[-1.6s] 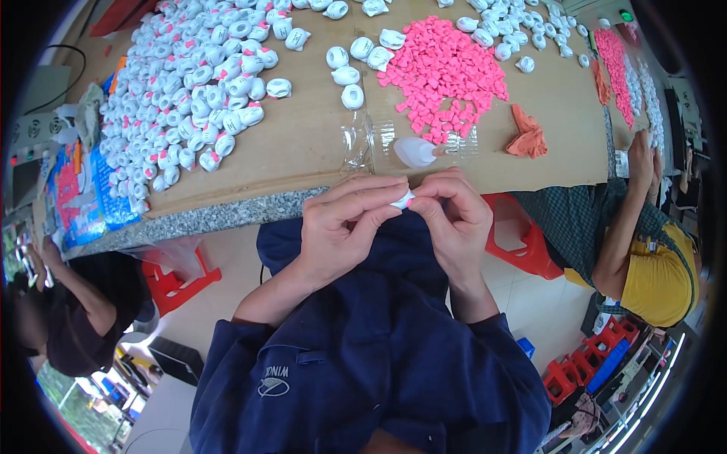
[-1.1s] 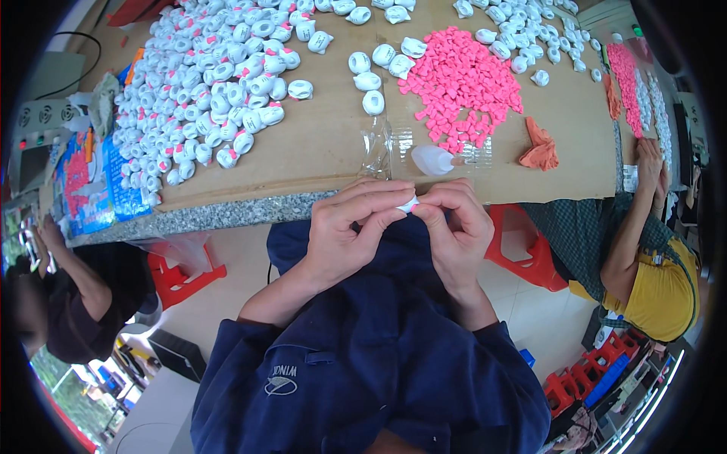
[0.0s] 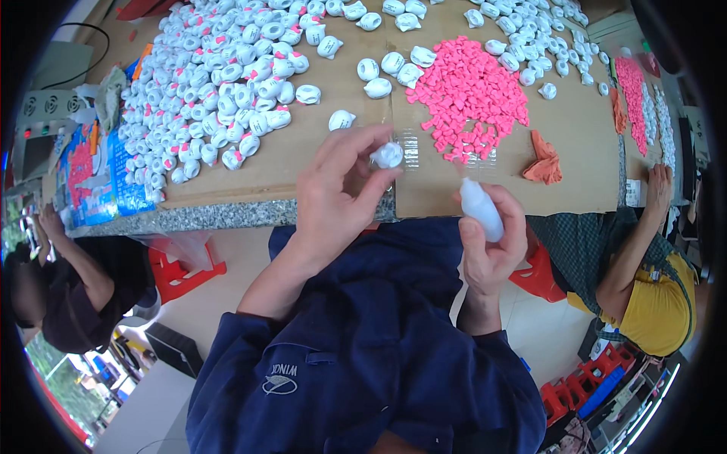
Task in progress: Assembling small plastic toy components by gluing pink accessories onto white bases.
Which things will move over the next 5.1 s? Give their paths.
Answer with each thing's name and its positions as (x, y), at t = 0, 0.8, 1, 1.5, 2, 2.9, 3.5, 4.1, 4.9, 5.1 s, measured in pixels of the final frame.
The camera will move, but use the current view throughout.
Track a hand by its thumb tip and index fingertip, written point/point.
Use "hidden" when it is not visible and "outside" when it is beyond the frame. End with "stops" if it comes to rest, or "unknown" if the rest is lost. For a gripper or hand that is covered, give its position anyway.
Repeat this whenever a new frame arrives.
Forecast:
translucent glue bottle: (480, 209) (471, 225) (473, 223) (477, 221) (444, 170) (441, 168) (441, 168) (441, 168) (485, 231) (479, 230)
white plastic toy base: (341, 120) (341, 120) (341, 120) (341, 120) (341, 120) (341, 120) (341, 120) (336, 88) (329, 61) (329, 61)
white plastic toy base: (387, 155) (385, 176) (385, 176) (384, 175) (389, 189) (414, 207) (420, 219) (352, 122) (338, 137) (338, 137)
white plastic toy base: (377, 87) (377, 87) (377, 87) (377, 87) (377, 87) (377, 87) (377, 87) (377, 87) (388, 176) (390, 179)
left hand: (391, 171)/(389, 137) (389, 193)/(395, 160) (388, 194)/(395, 160) (387, 196)/(392, 157) (385, 210)/(389, 173) (406, 218)/(415, 190) (412, 224)/(425, 208) (361, 128)/(361, 102) (385, 193)/(385, 155) (384, 192)/(388, 156)
right hand: (464, 216)/(487, 184) (447, 232)/(462, 204) (450, 229)/(465, 203) (455, 226)/(467, 198) (439, 185)/(458, 161) (452, 217)/(462, 201) (432, 219)/(436, 213) (443, 192)/(467, 173) (457, 244)/(476, 201) (454, 238)/(469, 201)

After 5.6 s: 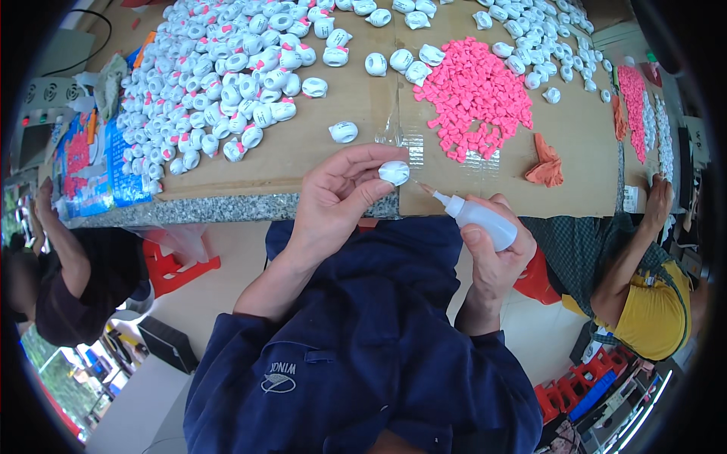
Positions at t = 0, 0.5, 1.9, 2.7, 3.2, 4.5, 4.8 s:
translucent glue bottle: (485, 224) (486, 219) (445, 166) (445, 166) (445, 166) (445, 166) (463, 176)
white plastic toy base: (394, 173) (394, 173) (406, 196) (420, 205) (422, 210) (358, 91) (355, 82)
white plastic toy base: (376, 65) (376, 65) (376, 65) (376, 65) (376, 65) (376, 65) (378, 100)
small pink plastic accessory: hidden hidden hidden (464, 185) (431, 209) hidden hidden
left hand: (389, 184)/(395, 150) (388, 186)/(393, 150) (397, 210)/(404, 180) (411, 216)/(419, 187) (415, 222)/(425, 195) (366, 99)/(367, 68) (385, 73)/(391, 47)
right hand: (456, 229)/(472, 198) (464, 224)/(474, 194) (468, 161)/(477, 152) (470, 191)/(477, 189) (442, 220)/(449, 209) (439, 187)/(468, 161) (444, 182)/(466, 156)

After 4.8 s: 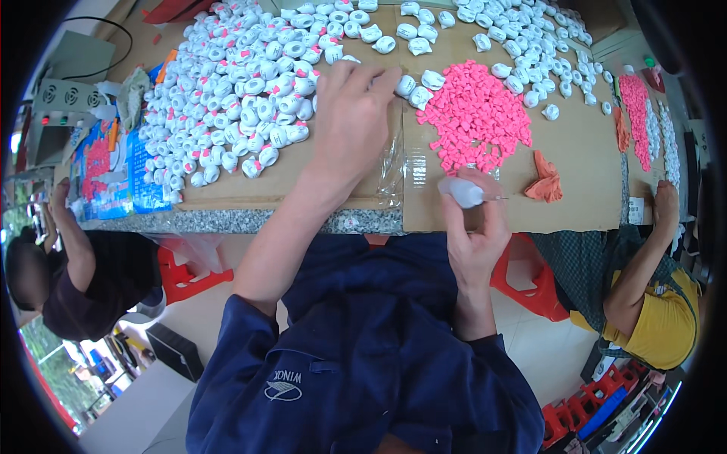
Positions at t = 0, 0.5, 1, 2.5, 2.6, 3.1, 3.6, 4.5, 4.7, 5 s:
translucent glue bottle: (462, 192) (476, 236) (465, 232) (446, 189) stops
white plastic toy base: (364, 106) (360, 92) stops
white plastic toy base: (384, 122) (387, 183) (389, 183) (394, 208) (401, 213) (409, 220) (423, 223) (426, 230) (422, 231) (381, 134)
small pink plastic accessory: hidden hidden hidden hidden hidden (474, 185) (440, 220) (434, 234) hidden hidden
left hand: (391, 97)/(396, 74) (380, 188)/(392, 164) (382, 189)/(394, 164) (385, 218)/(395, 191) (391, 222)/(400, 196) (400, 229)/(409, 205) (419, 237)/(418, 209) (414, 240)/(421, 225) (413, 239)/(418, 225) (377, 152)/(384, 133)
right hand: (446, 199)/(467, 174) (456, 246)/(474, 214) (445, 241)/(460, 215) (489, 193)/(493, 182) (497, 183)/(499, 174) (483, 191)/(484, 180) (449, 229)/(448, 218) (434, 234)/(442, 228) (431, 234)/(441, 228) (453, 220)/(472, 204)

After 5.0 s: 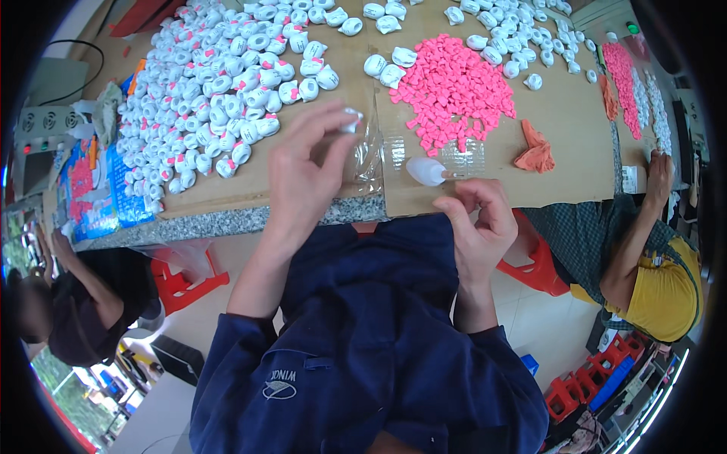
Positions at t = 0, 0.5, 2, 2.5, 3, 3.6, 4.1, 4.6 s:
translucent glue bottle: (427, 171) (467, 184) (463, 215) (469, 205) (420, 163) stops
white plastic toy base: (350, 119) hidden (330, 98) stops
white plastic toy base: (375, 65) hidden (369, 174) (365, 179) (367, 192) (397, 199) (404, 206) (409, 217)
white plastic toy base: (392, 76) (390, 83) (368, 81) stops
small pink plastic accessory: hidden hidden hidden hidden hidden (428, 199) (415, 203) (418, 217)
left hand: (348, 138)/(353, 118) (382, 98)/(393, 68) (379, 190)/(365, 160) (376, 197)/(370, 163) (365, 207)/(361, 174) (394, 216)/(392, 184) (400, 222)/(398, 202) (403, 229)/(409, 208)
right hand: (437, 202)/(456, 184) (445, 192)/(470, 168) (437, 224)/(453, 192) (443, 215)/(461, 184) (459, 172)/(471, 152) (435, 203)/(439, 194) (422, 213)/(428, 203) (417, 219)/(424, 210)

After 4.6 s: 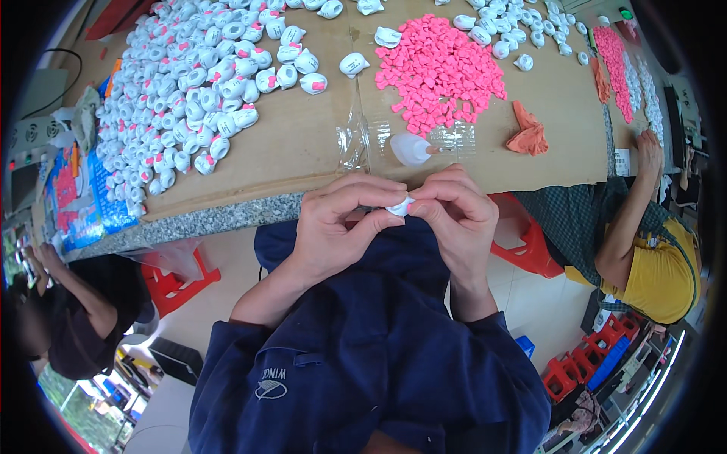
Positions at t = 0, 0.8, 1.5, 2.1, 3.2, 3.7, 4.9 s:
translucent glue bottle: (410, 149) (410, 148) (459, 203) (461, 197) (411, 155) stops
white plastic toy base: (400, 205) (353, 155) (312, 114) stops
white plastic toy base: (353, 64) (357, 114) (360, 162) (359, 162) (358, 176) (378, 187) (400, 205)
small pink plastic accessory: hidden hidden hidden hidden hidden (455, 126) (409, 198)
left hand: (394, 218)/(399, 196) (354, 81)/(360, 50) (356, 171)/(364, 142) (355, 169)/(365, 140) (352, 187)/(355, 152) (370, 197)/(377, 168) (392, 214)/(401, 197)
right hand: (408, 207)/(415, 197) (410, 167)/(427, 138) (433, 216)/(447, 180) (444, 203)/(447, 174) (453, 161)/(465, 139) (460, 140)/(464, 132) (409, 207)/(418, 196)

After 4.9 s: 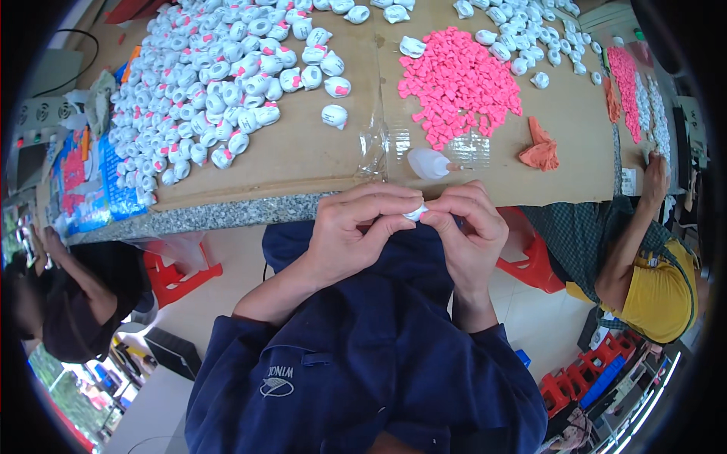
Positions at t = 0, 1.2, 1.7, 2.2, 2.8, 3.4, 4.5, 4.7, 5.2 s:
translucent glue bottle: (429, 163) (481, 197) (468, 215) (469, 212) (476, 206) (425, 162) stops
white plastic toy base: (416, 211) hidden (329, 112) stops
white plastic toy base: (412, 47) (395, 128) (376, 165) (376, 165) (376, 165) (374, 189) (411, 204) (409, 204) (416, 210)
small pink plastic accessory: hidden hidden hidden hidden hidden hidden (430, 198) (418, 201) (424, 214)
left hand: (406, 219)/(416, 204) (386, 138)/(406, 102) (374, 179)/(378, 148) (371, 177)/(377, 148) (371, 177)/(376, 148) (370, 201)/(375, 170) (402, 215)/(405, 186) (402, 213)/(406, 189) (402, 218)/(410, 196)
right hand: (423, 214)/(433, 204) (469, 209)/(489, 172) (443, 224)/(458, 190) (445, 218)/(457, 187) (456, 213)/(464, 182) (470, 169)/(476, 146) (444, 203)/(448, 193) (432, 212)/(432, 201) (430, 218)/(439, 200)

